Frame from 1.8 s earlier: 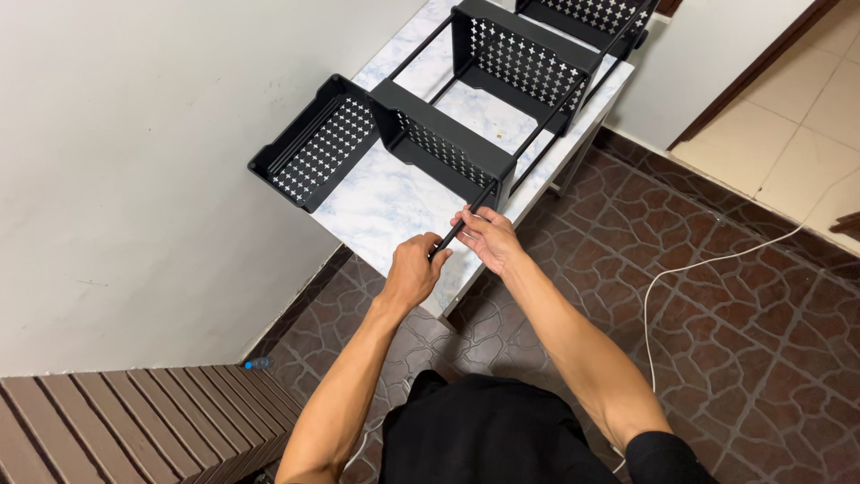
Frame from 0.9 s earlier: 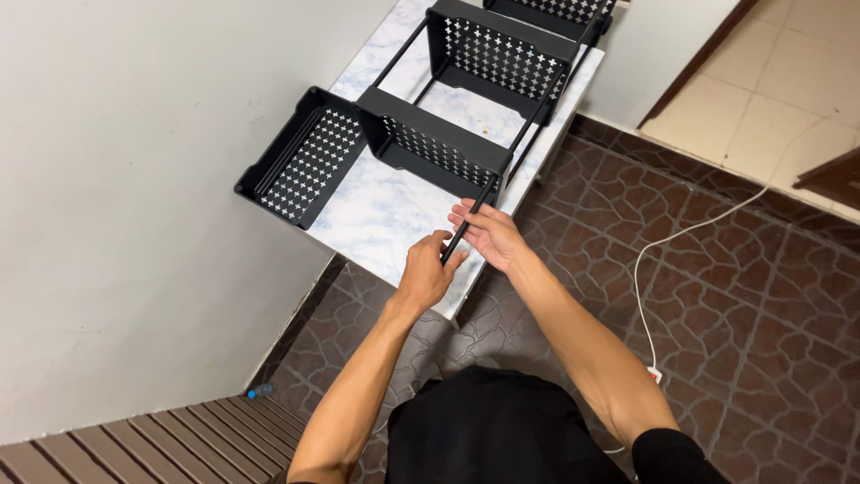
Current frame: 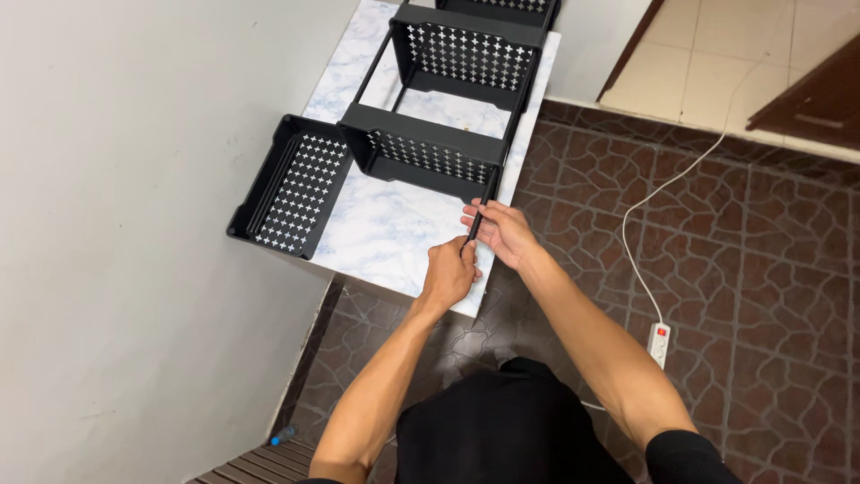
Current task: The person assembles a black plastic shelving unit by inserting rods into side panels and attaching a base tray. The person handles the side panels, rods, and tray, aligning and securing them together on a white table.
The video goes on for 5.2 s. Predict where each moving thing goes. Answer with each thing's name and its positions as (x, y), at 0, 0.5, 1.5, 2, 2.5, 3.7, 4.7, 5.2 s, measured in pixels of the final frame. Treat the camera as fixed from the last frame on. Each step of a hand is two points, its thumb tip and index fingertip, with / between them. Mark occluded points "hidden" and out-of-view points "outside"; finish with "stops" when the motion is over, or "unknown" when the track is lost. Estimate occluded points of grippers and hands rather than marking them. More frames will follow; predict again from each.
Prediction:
black rod: (477, 221) (483, 221) (482, 224) (479, 227) (477, 228) (477, 223) (477, 230) (483, 242)
left hand: (474, 240)/(476, 253) (475, 242)/(478, 243) (479, 243)/(476, 254) (477, 241)/(471, 251) (478, 239)/(469, 244) (474, 235)/(468, 247) (468, 248)/(472, 260) (448, 277)/(441, 275)
right hand: (485, 205)/(475, 201) (491, 208)/(481, 203) (488, 202)/(481, 202) (484, 205)/(484, 205) (485, 202)/(482, 203) (483, 206)/(476, 205) (481, 210)/(481, 215) (511, 226)/(502, 218)

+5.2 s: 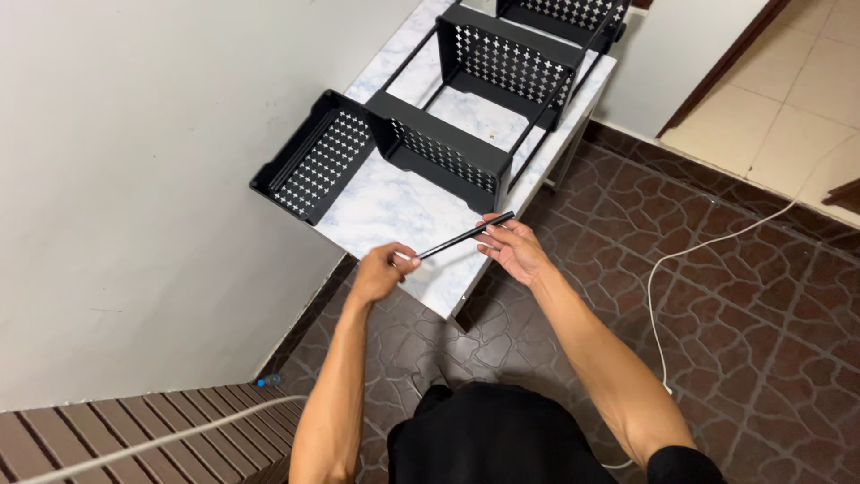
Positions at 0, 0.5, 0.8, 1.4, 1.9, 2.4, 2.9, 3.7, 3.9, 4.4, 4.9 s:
black rod: (462, 237) (465, 215) (461, 206) (387, 187) (333, 180) (318, 154) (312, 151) (309, 148) hidden hidden hidden
left hand: (420, 262)/(416, 260) (411, 194)/(415, 190) (412, 167)/(426, 162) (327, 159)/(332, 163) (283, 204)/(284, 200) (278, 184)/(279, 177) (284, 189)/(286, 190) (280, 188)/(283, 187) (276, 190)/(277, 183) (292, 174)/(291, 170) (344, 155)/(343, 150)
right hand: (493, 227)/(487, 219) (535, 237)/(520, 227) (519, 252)/(507, 239) (450, 203)/(440, 204) (368, 158)/(365, 162) (331, 155)/(332, 153) (313, 149)/(324, 160) (313, 151)/(325, 161) (317, 149)/(326, 157) (358, 147)/(355, 152) (403, 113)/(398, 111)

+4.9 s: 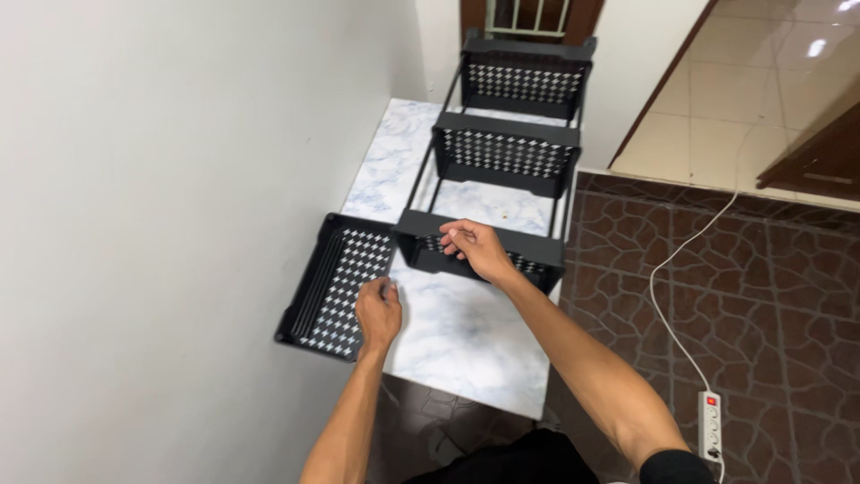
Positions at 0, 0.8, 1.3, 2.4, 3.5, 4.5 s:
black three-tier wheeled shelving unit: (504, 151) (502, 146) (496, 146) (498, 144) (493, 132) (494, 123)
left hand: (392, 286)/(387, 281) (472, 214)/(420, 228) (478, 217)/(423, 219) (478, 208)/(431, 213) (506, 221)/(483, 241) (520, 232)/(536, 247)
right hand: (452, 232)/(442, 231) (567, 244)/(544, 225) (557, 248)/(543, 239) (567, 237)/(553, 239) (565, 219)/(555, 220) (570, 218)/(561, 212)

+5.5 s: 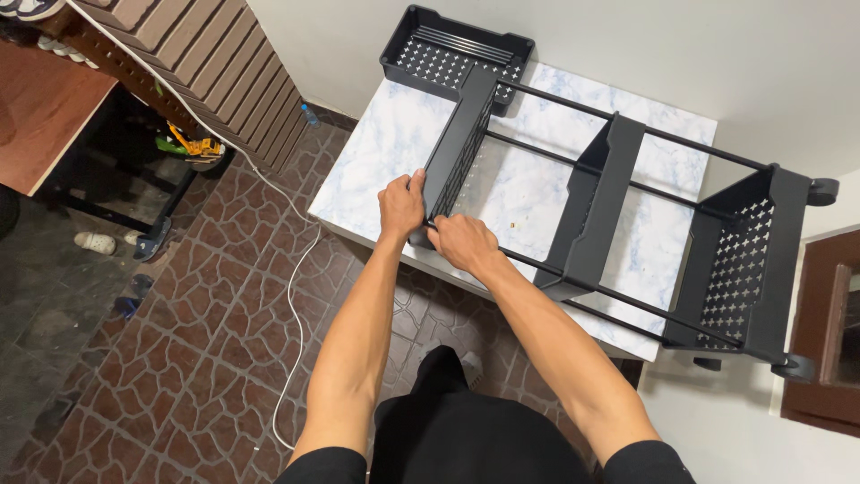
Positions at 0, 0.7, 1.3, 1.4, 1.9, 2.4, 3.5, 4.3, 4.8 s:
black three-tier wheeled shelving unit: (591, 204) (593, 207) (594, 201) (595, 202) (597, 203) (597, 210) (599, 211) (623, 178) (626, 188)
left hand: (419, 168)/(414, 194) (420, 169)/(414, 194) (424, 170)/(420, 190) (423, 171)/(420, 190) (424, 173)/(419, 195) (426, 172)/(420, 195) (453, 152)/(442, 167) (462, 153)/(446, 167) (445, 188)/(431, 185)
right hand: (429, 234)/(444, 233) (429, 235)/(444, 233) (432, 236)/(445, 230) (434, 234)/(446, 231) (453, 242)/(473, 237) (560, 208)/(575, 201) (585, 204)/(621, 194) (597, 192)/(643, 176) (568, 231)/(627, 222)

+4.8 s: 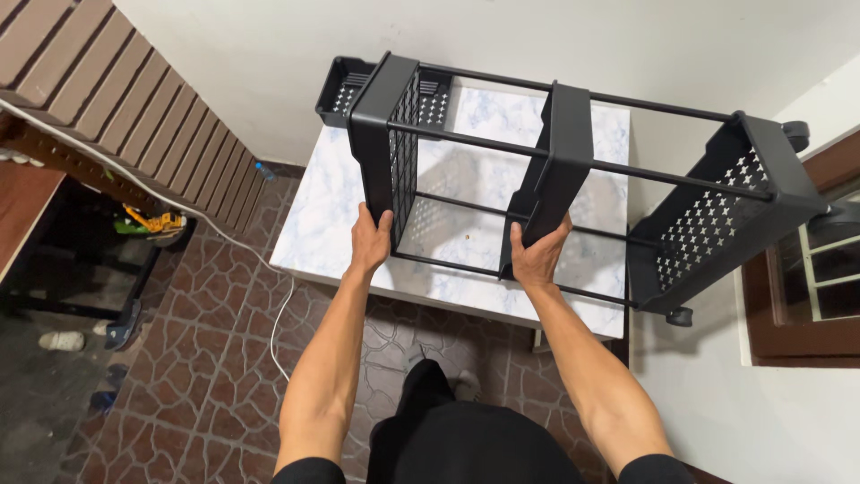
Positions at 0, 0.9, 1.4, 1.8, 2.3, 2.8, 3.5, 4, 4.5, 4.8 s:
black three-tier wheeled shelving unit: (554, 177) (553, 184) (541, 187) (535, 183) (534, 176) (541, 176) (548, 182) stops
left hand: (389, 212)/(376, 211) (384, 239)/(381, 227) (348, 139)/(333, 139) (371, 151)/(352, 149) (350, 134)/(341, 156) (353, 138)/(350, 146) (357, 131)/(361, 159) stops
right hand: (512, 228)/(561, 208) (513, 253)/(559, 239) (506, 257)/(545, 243) (457, 254)/(476, 260) (407, 176)/(416, 155) (383, 192)/(386, 179) (377, 189)/(400, 186) stops

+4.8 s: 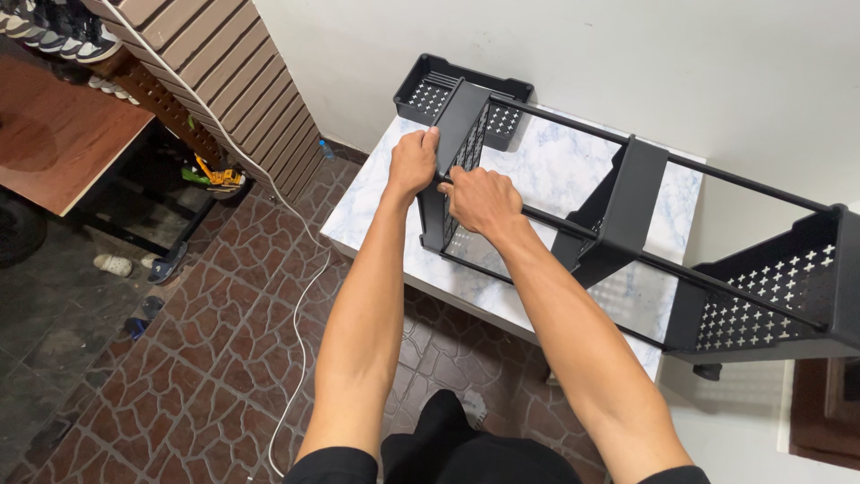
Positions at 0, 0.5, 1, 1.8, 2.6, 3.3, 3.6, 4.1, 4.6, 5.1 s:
black three-tier wheeled shelving unit: (619, 215) (618, 218) (618, 219) (620, 219) (617, 218) (603, 221) (605, 224) (609, 222) (599, 204) (586, 224)
left hand: (433, 128)/(432, 152) (434, 129)/(432, 152) (433, 129)/(432, 151) (433, 127)/(431, 152) (435, 129)/(434, 151) (438, 134)/(430, 157) (443, 136)/(434, 138) (455, 133)/(440, 144) (437, 149)/(430, 164) (421, 211)/(419, 216)
right hand: (442, 189)/(464, 190) (442, 190)/(463, 191) (441, 190)/(464, 194) (441, 190)/(462, 194) (440, 195)/(461, 194) (555, 152)/(562, 157) (613, 166)/(665, 174) (607, 189)/(643, 188) (587, 193)/(639, 175) (550, 258)/(613, 242)

